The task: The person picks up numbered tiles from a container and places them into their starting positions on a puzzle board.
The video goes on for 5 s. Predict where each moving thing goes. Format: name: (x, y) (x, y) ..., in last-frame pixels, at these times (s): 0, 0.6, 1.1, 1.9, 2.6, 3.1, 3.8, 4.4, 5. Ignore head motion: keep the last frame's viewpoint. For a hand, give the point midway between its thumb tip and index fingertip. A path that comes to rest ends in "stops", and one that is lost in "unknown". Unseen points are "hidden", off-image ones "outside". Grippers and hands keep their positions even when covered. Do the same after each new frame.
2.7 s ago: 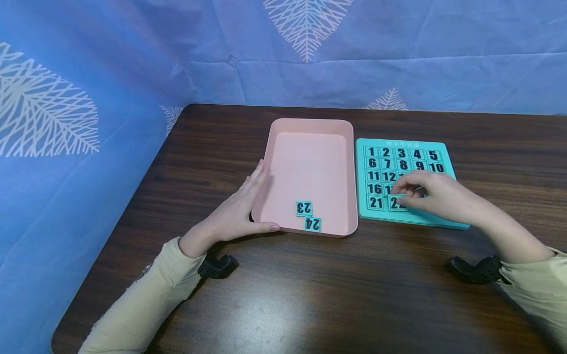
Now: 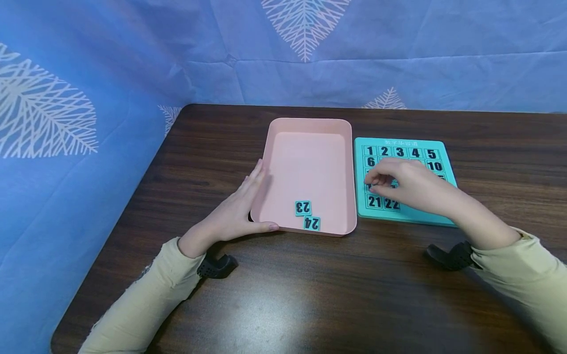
teal number 23 tile: (303, 207) (303, 207) (303, 207) (311, 205) (320, 205) (323, 205) (344, 197) (387, 191) (414, 199)
right hand: (375, 189) (325, 197) (310, 203) (316, 203) (322, 208) (327, 205) (354, 192) (398, 187) (421, 194)

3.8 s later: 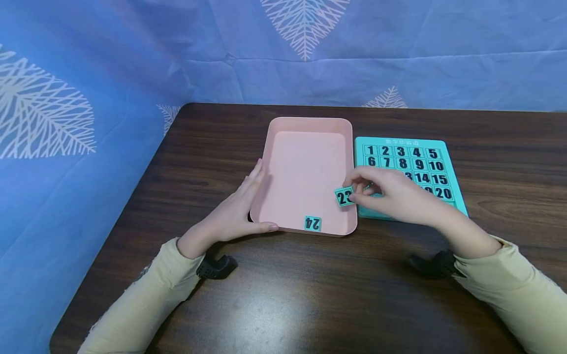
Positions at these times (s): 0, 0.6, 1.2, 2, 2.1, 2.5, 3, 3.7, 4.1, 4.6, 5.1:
teal number 23 tile: (345, 197) (388, 191) (415, 199) (411, 205) stops
teal number 24 tile: (313, 224) (313, 224) (313, 224) (313, 224) (313, 224) (313, 224) (313, 224) (313, 224) (313, 225) (318, 222) (328, 210)
right hand: (355, 192) (399, 187) (422, 194) (418, 201) (418, 201) (418, 201) (402, 190) (319, 215) (314, 225) (322, 228) (331, 208)

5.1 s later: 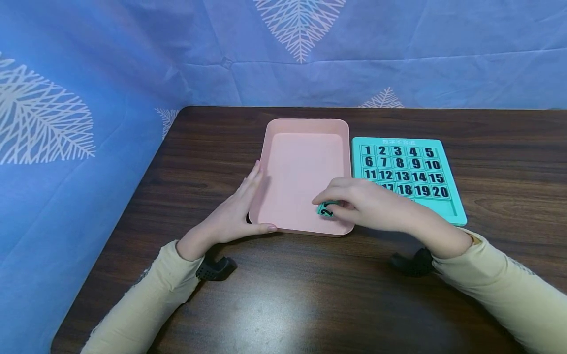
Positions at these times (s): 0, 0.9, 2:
teal number 24 tile: (326, 209) (398, 186) (427, 205)
right hand: (328, 208) (407, 183) (432, 201)

